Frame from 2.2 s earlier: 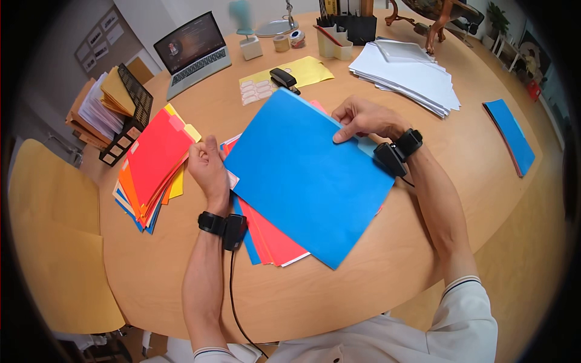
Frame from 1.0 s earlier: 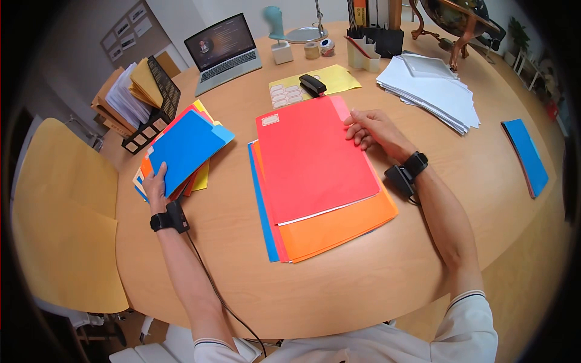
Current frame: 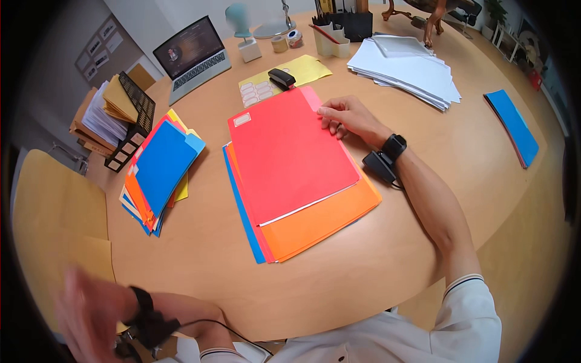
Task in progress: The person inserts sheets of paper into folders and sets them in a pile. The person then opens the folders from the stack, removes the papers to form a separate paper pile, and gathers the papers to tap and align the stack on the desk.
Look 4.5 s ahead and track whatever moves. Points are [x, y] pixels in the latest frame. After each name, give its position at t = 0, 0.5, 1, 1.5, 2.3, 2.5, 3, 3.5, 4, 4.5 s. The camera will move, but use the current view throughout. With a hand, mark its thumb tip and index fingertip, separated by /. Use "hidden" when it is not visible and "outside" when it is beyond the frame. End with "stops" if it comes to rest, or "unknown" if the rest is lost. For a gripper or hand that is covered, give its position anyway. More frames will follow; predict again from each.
red folder: [290, 154] [290, 154] [290, 154] [290, 154] [291, 155] [283, 168] [267, 178] [242, 168] [232, 162] [243, 168]
white paper sheet: hidden hidden hidden hidden [297, 95] [297, 95] [297, 95] [297, 95] [294, 159] [320, 134]
left hand: [64, 291]/[75, 284] [92, 352]/[95, 340] unknown
right hand: [320, 110]/[321, 119] [320, 110]/[321, 119] [323, 110]/[322, 118] [328, 107]/[323, 102] [326, 91]/[308, 94] [294, 117]/[269, 119] [267, 168]/[251, 136] [297, 142]/[313, 131] [315, 146]/[333, 134] [333, 119]/[330, 113]

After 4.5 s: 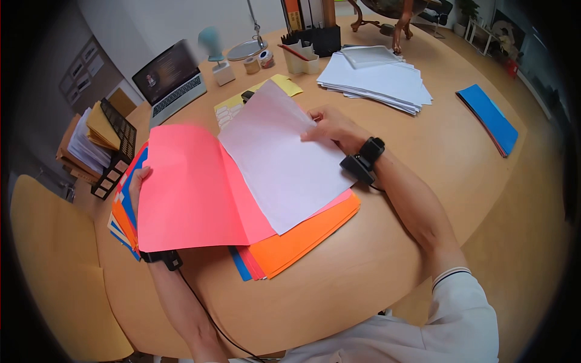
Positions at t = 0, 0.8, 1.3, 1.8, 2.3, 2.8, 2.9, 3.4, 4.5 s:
red folder: [222, 191] [251, 180] [252, 180] [255, 177] [306, 156] [303, 150] [297, 135] [267, 133] [153, 152]
white paper sheet: [286, 154] [356, 90] [370, 79] stops
left hand: [145, 169]/[156, 167] [154, 167]/[166, 168] [159, 164]/[167, 165] [153, 161]/[175, 154] [224, 161]/[251, 163] [242, 170]/[245, 159] [255, 179]/[256, 165] [221, 167]/[240, 166] [160, 174]/[157, 166]
right hand: [304, 136]/[301, 131] [364, 92]/[355, 94] [371, 86]/[369, 89] [338, 97]/[338, 105] [327, 95]/[332, 111] [331, 109]/[324, 103] [330, 104]/[323, 99] [318, 101]/[313, 98] [314, 131]/[312, 125]

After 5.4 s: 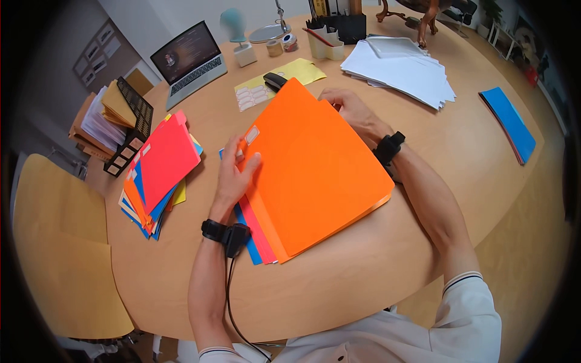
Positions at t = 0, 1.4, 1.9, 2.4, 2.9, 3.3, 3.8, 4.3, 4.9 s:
orange folder: [313, 172] [245, 220] [260, 216] [263, 216] [263, 216] [264, 216] [295, 172] [311, 169] [274, 100]
white paper sheet: hidden [305, 190] [327, 143] [381, 80] [395, 68] [394, 73] stops
left hand: [256, 156]/[244, 135] [199, 163]/[213, 157] [186, 187]/[197, 182] [185, 240]/[194, 236] [192, 213]/[203, 208] [192, 177]/[203, 170] [214, 147]/[223, 147] [232, 146]/[232, 135] [231, 149]/[241, 139]
right hand: [317, 115]/[327, 115] [310, 147]/[332, 135] [340, 107]/[347, 110] [418, 88]/[416, 88] [420, 88]/[421, 87] [402, 74]/[394, 83] [330, 109]/[343, 121] [332, 106]/[338, 117] [339, 84]/[343, 86]

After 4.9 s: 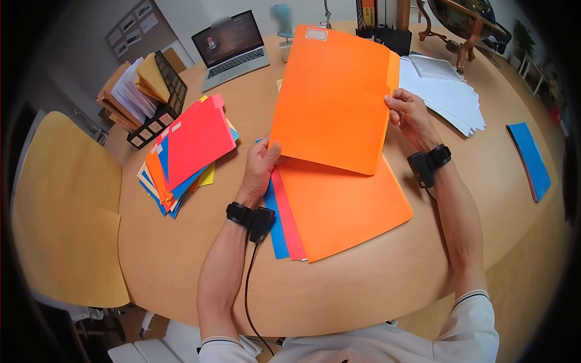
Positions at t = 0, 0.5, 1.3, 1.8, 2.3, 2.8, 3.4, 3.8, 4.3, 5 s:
orange folder: [334, 100] [230, 91] [205, 132] stops
orange folder: [340, 204] [340, 204] [340, 204] [364, 179] [345, 181] [271, 217] [276, 215] [286, 215] stops
white paper sheet: hidden hidden hidden hidden hidden [329, 197] [334, 191] [367, 148] [417, 92] [434, 90]
left hand: [276, 140]/[284, 132] [197, 137]/[211, 140] [169, 139]/[175, 144] [296, 149]/[298, 138] [268, 134]/[273, 123] [244, 147]/[249, 147] [240, 150]/[244, 150] [245, 147]/[250, 146] [249, 146]/[254, 146] [248, 151]/[252, 150]
right hand: [387, 96]/[389, 99] [378, 115]/[376, 117] [371, 135]/[376, 126] [367, 133]/[374, 130] [334, 150]/[319, 120] [331, 158]/[338, 129] [345, 156]/[359, 149] [386, 115]/[392, 123] [442, 106]/[444, 108] [449, 109]/[450, 105]

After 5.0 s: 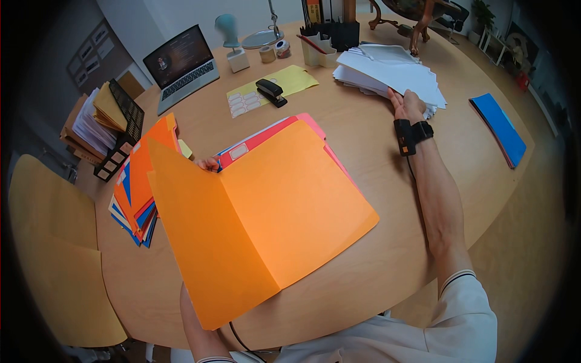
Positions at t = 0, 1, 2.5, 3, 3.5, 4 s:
orange folder: [247, 227] [276, 204] [194, 120] [153, 163] [163, 137] [163, 137]
red folder: [263, 139] [263, 139] [263, 139] [263, 139] [312, 190] [305, 184]
left hand: [202, 171]/[206, 170] [192, 155]/[209, 157] [161, 159]/[166, 162] [122, 195]/[116, 205] [259, 181]/[242, 148] [253, 163]/[234, 140]
right hand: [404, 94]/[406, 89] [319, 122]/[326, 133] [328, 114]/[326, 115] [326, 132]/[325, 130] [329, 139]/[329, 133] [300, 139]/[296, 132]

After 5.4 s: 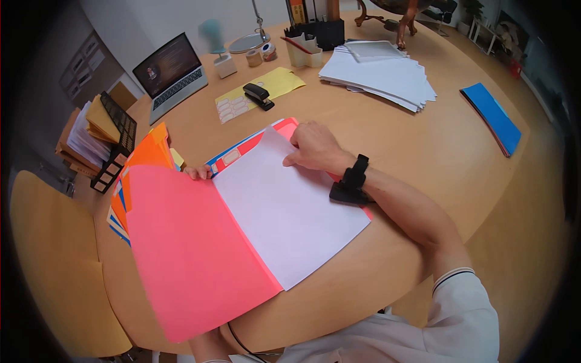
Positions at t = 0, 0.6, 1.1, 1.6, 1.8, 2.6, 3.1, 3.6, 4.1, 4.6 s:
red folder: [231, 240] [243, 229] [244, 226] [245, 231] [244, 231] [262, 212] [262, 216] [291, 187] [260, 130] [146, 160]
white paper sheet: [289, 209] [327, 118] [368, 76] [370, 75] [373, 76] stops
left hand: [197, 170]/[207, 171] [247, 137]/[255, 140] [260, 132]/[267, 136] [242, 142]/[248, 146] [235, 148]/[241, 152] [189, 174]/[195, 179] [196, 168]/[199, 171] [216, 161]/[202, 154] [222, 164]/[226, 156] [128, 189]/[126, 188]
right hand: [290, 162]/[303, 151] [353, 88]/[360, 95] [386, 87]/[380, 90] [388, 90]/[381, 91] [393, 90]/[386, 90] [322, 105]/[326, 118] [299, 153]/[311, 143] [297, 121]/[304, 118] [319, 83]/[319, 90] [313, 125]/[312, 125]

